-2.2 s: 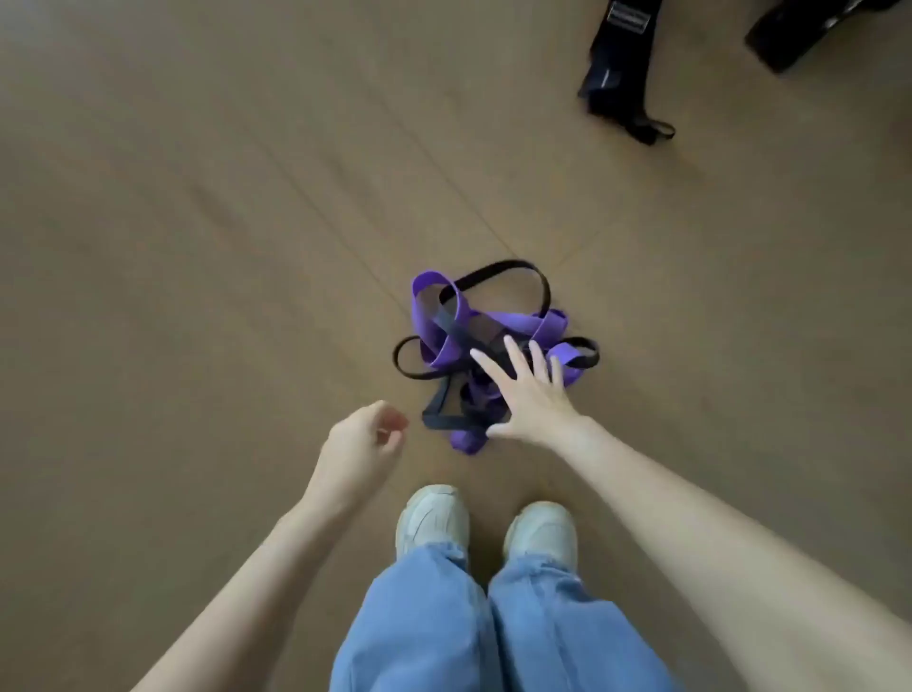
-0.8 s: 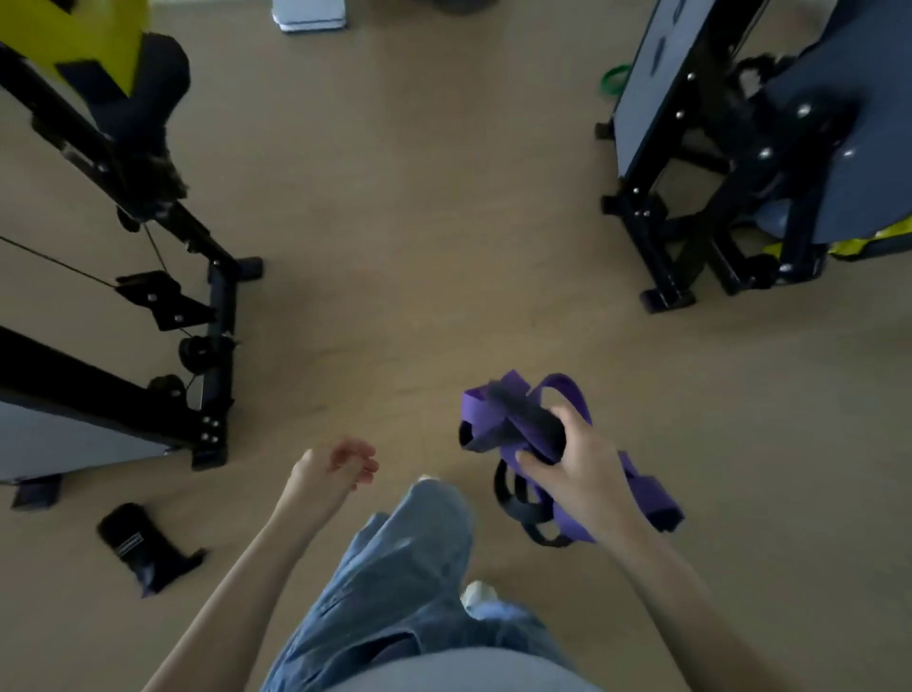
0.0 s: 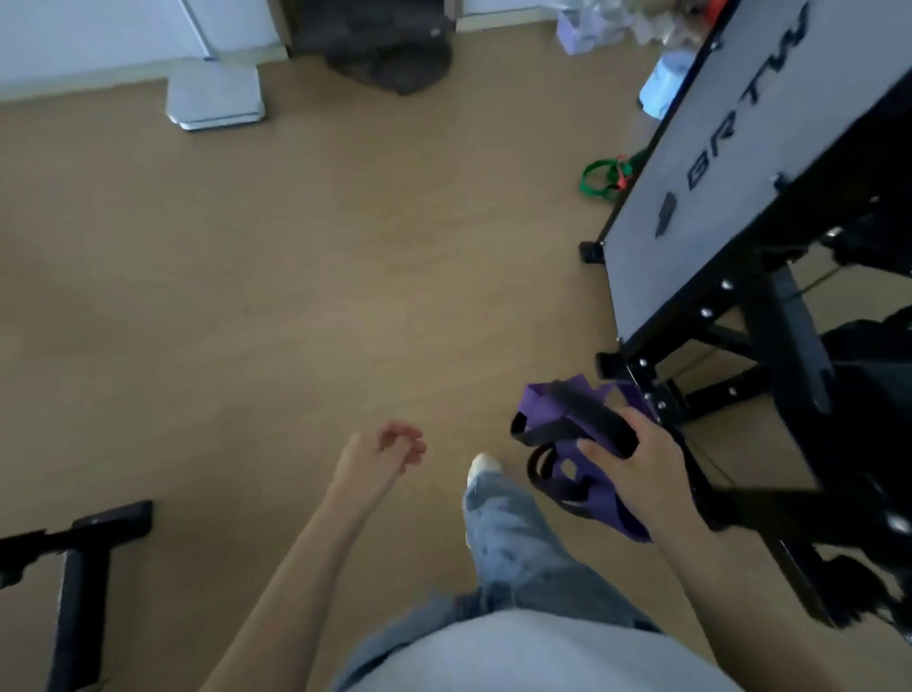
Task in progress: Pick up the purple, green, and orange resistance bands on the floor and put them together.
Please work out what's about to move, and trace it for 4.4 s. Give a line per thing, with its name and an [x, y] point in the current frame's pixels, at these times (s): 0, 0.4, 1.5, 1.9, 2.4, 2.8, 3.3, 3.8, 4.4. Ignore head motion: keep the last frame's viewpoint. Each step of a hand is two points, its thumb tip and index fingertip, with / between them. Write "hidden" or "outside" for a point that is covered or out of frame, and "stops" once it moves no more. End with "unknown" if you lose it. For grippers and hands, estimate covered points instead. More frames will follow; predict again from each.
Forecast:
purple and black resistance bands: [581, 445] [460, 187] [599, 27] [596, 85] [581, 171] [594, 98] outside outside outside
green and orange resistance bands: [610, 175] [610, 175] [610, 175] [610, 175] [630, 199] [643, 100] outside outside outside
thin black resistance band: hidden hidden [635, 209] [635, 209] [635, 209] [637, 86] outside outside outside
left hand: [398, 438]/[419, 438] [368, 168]/[384, 159] outside [628, 33]/[632, 30] [608, 133]/[605, 133] [630, 37]/[626, 33] outside outside outside
right hand: [579, 442]/[595, 414] [480, 143]/[484, 132] outside [641, 74]/[653, 89] [618, 188]/[636, 186] [651, 70]/[657, 76] outside outside outside

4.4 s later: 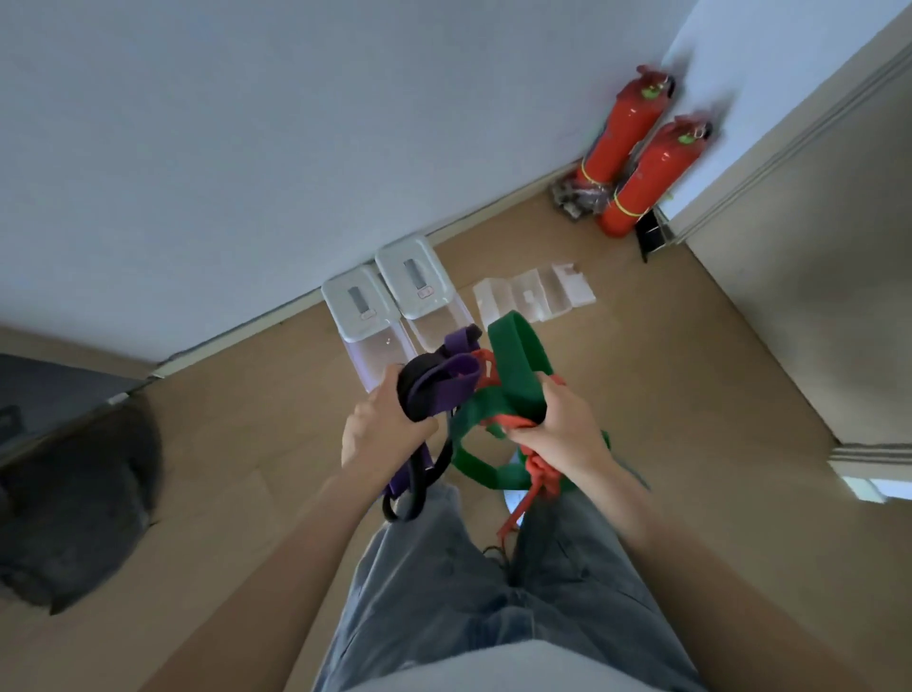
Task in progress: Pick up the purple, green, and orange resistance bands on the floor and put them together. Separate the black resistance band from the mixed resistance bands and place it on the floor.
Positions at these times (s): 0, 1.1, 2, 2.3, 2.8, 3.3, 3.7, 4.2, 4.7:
purple and black resistance bands: [432, 407] [462, 445] stops
thin black resistance band: [502, 561] [484, 564] [468, 521] [484, 390] [485, 365] [470, 360] [479, 384] [474, 384] [487, 385]
left hand: [433, 415]/[414, 376] [472, 549]/[460, 540] [463, 517]/[463, 515] [482, 407]/[482, 405] [471, 375]/[462, 372] [448, 361]/[442, 353] [467, 394]/[463, 388] [468, 402]/[464, 386] [487, 387]/[481, 383]
right hand: [496, 423]/[512, 391] [503, 490]/[483, 477] [476, 512]/[472, 502] [496, 405]/[492, 399] [490, 370]/[502, 363] [470, 353]/[474, 352] [488, 391]/[494, 390] [481, 397]/[478, 398] [480, 378]/[485, 383]

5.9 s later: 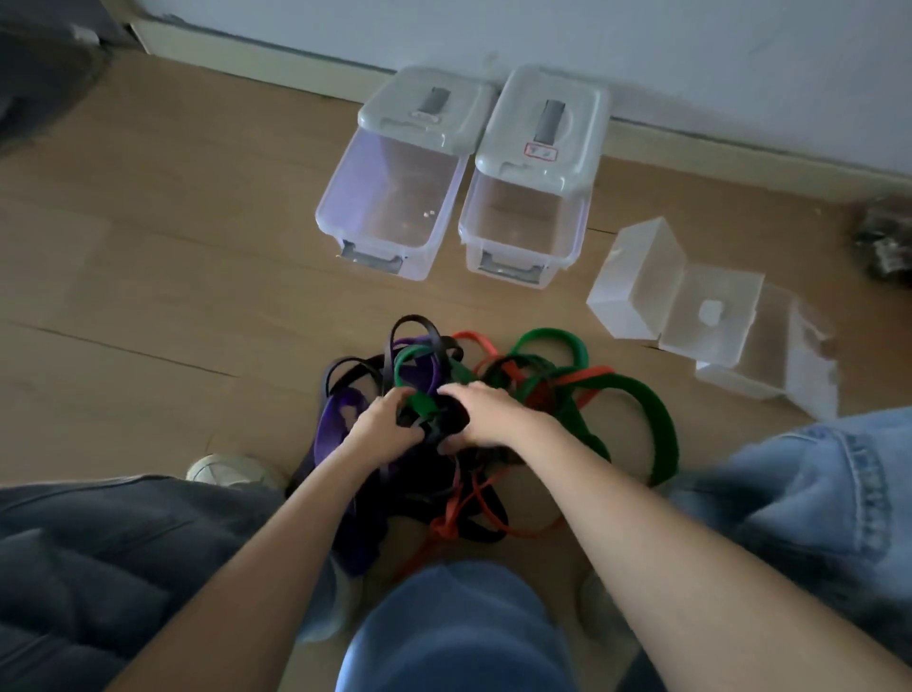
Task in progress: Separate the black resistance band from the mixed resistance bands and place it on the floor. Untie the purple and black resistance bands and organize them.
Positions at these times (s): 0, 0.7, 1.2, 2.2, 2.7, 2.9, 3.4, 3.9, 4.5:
purple and black resistance bands: [373, 457] [373, 457] [373, 457] [373, 457] [373, 457] [373, 457] [392, 450] [435, 366] [550, 362]
green and orange resistance bands: [549, 421] [549, 421] [549, 421] [549, 421] [549, 421] [549, 421] [532, 422] [542, 373] [568, 389]
thin black resistance band: [435, 407] [326, 307] [154, 206] [242, 347] stops
purple-tinted plastic box with lid: [403, 174] [403, 174] [403, 174] [403, 174] [412, 130] [418, 106] stops
clear plastic box with gray lid: [534, 174] [534, 174] [534, 174] [534, 174] [531, 142] [552, 128] stops
left hand: [418, 432]/[413, 389] [326, 292]/[333, 285] [177, 205]/[137, 163] [354, 308]/[345, 272] [441, 247]/[414, 215] [428, 268]/[405, 232] [425, 382]/[413, 353] [472, 196]/[471, 175] [633, 125]/[588, 120]
right hand: [439, 447]/[440, 389] [350, 318]/[342, 296] [214, 259]/[194, 223] [427, 308]/[438, 283] [513, 249]/[541, 243] [515, 247]/[538, 237] [496, 379]/[495, 356] [555, 324]/[566, 297] [588, 184]/[575, 181]

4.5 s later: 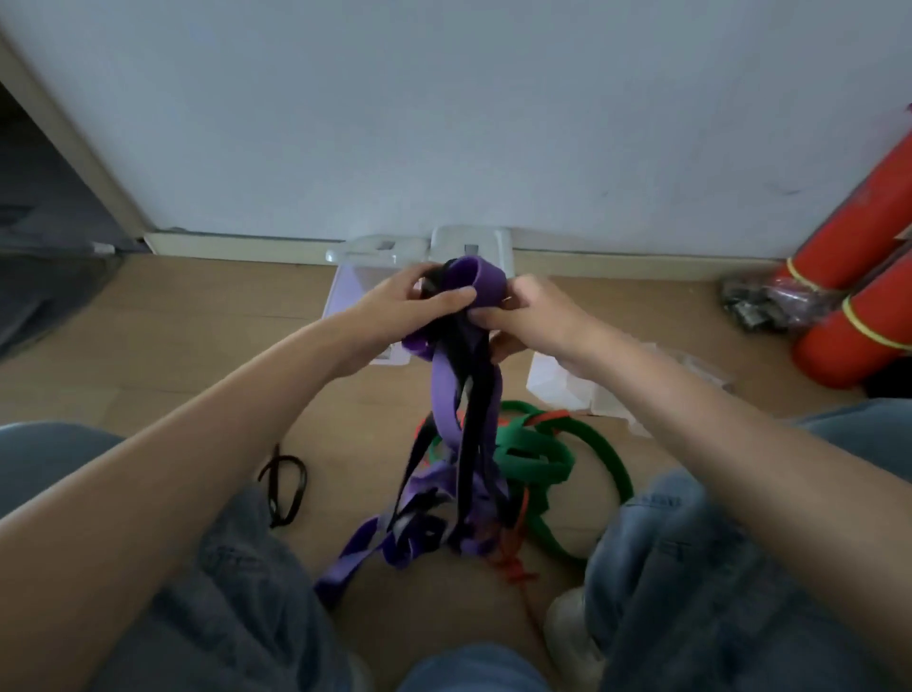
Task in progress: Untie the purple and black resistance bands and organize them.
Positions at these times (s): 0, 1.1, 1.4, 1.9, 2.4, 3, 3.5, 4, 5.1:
purple and black resistance bands: [453, 421] [402, 422] [422, 408] [427, 383] [425, 416] [402, 417] [404, 411] [392, 428] [397, 424]
left hand: [476, 289]/[463, 281] [360, 317]/[359, 292] [394, 283]/[400, 272] [380, 247]/[393, 254] [386, 237]/[391, 249] [368, 327]/[363, 305] [429, 299]/[433, 263] [396, 342]/[396, 325] [403, 356]/[405, 337]
right hand: [467, 317]/[462, 315] [464, 302]/[462, 304] [415, 321]/[422, 317] [426, 300]/[437, 270] [420, 292]/[427, 305] [444, 252]/[448, 261] [453, 213]/[439, 207] [472, 306]/[480, 258] [413, 325]/[424, 293]

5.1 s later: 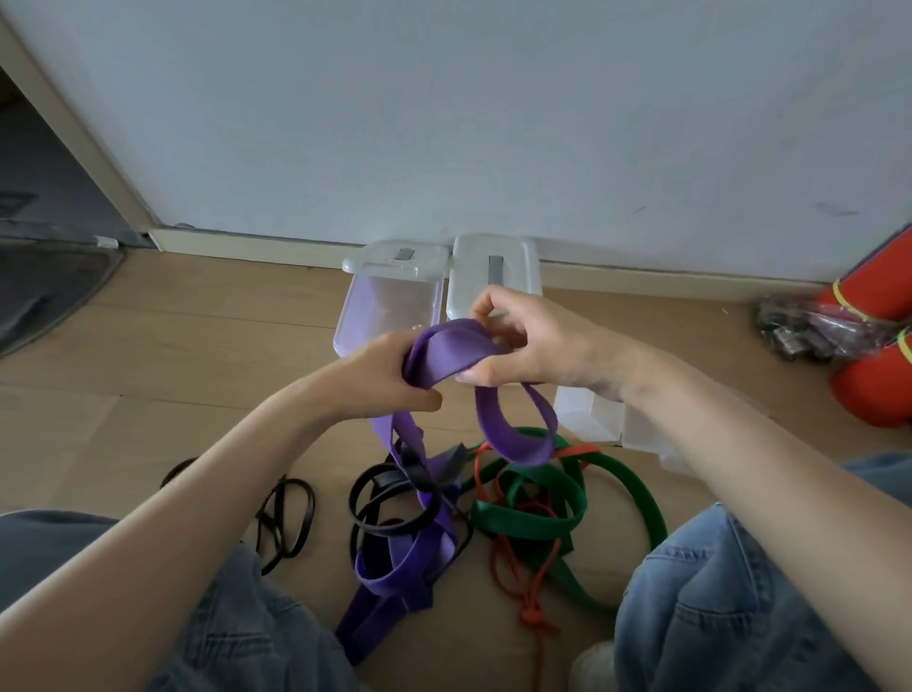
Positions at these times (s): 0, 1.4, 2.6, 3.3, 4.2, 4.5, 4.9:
purple and black resistance bands: [420, 464] [442, 398] [469, 421] [435, 439] [440, 434] [454, 436] [453, 426]
left hand: [436, 401]/[441, 381] [436, 306]/[411, 303] [443, 366]/[451, 358] [438, 375]/[458, 358] [445, 368]/[457, 344] [449, 432]/[443, 426] [466, 381]/[456, 352]
right hand: [456, 377]/[470, 338] [525, 411]/[538, 402] [481, 372]/[481, 344] [464, 421]/[470, 356] [465, 402]/[448, 329] [476, 342]/[467, 330] [472, 404]/[469, 341]

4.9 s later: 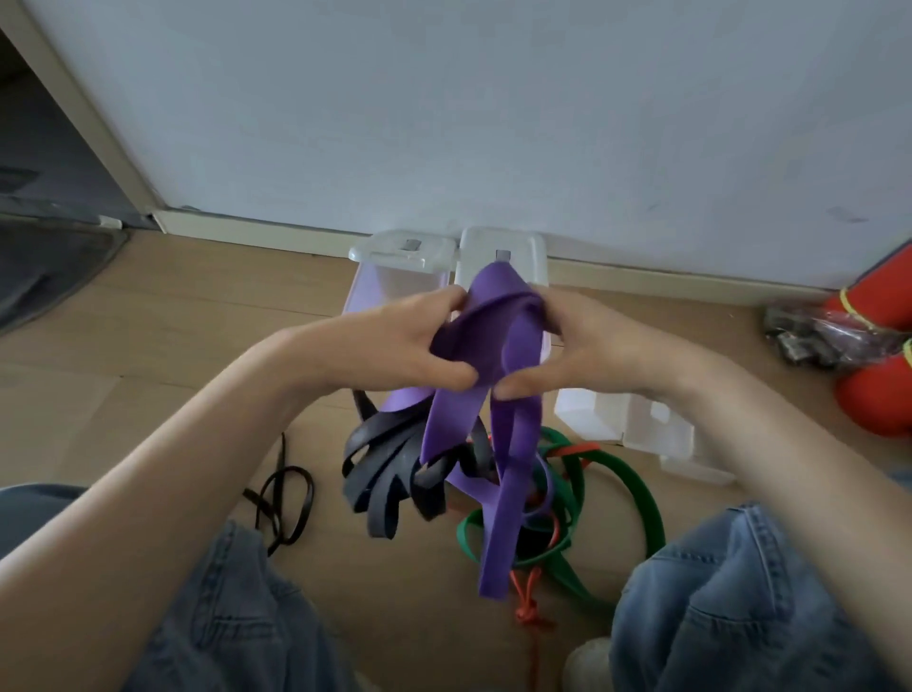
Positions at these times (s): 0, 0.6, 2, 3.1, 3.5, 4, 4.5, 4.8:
purple and black resistance bands: [463, 417] [505, 385] [489, 439] [497, 440] [505, 422] [492, 383] [485, 425] [493, 409]
left hand: [478, 372]/[468, 342] [468, 429]/[443, 361] [421, 348]/[413, 354] [452, 324]/[452, 326] [498, 300]/[501, 300] [445, 234]/[447, 205] [447, 361]/[469, 340] [434, 242]/[435, 273]
right hand: [483, 395]/[481, 332] [531, 291]/[507, 250] [527, 382]/[514, 344] [522, 378]/[511, 318] [488, 314]/[486, 282] [504, 294]/[521, 263] [497, 319]/[485, 300] [548, 300]/[546, 293]

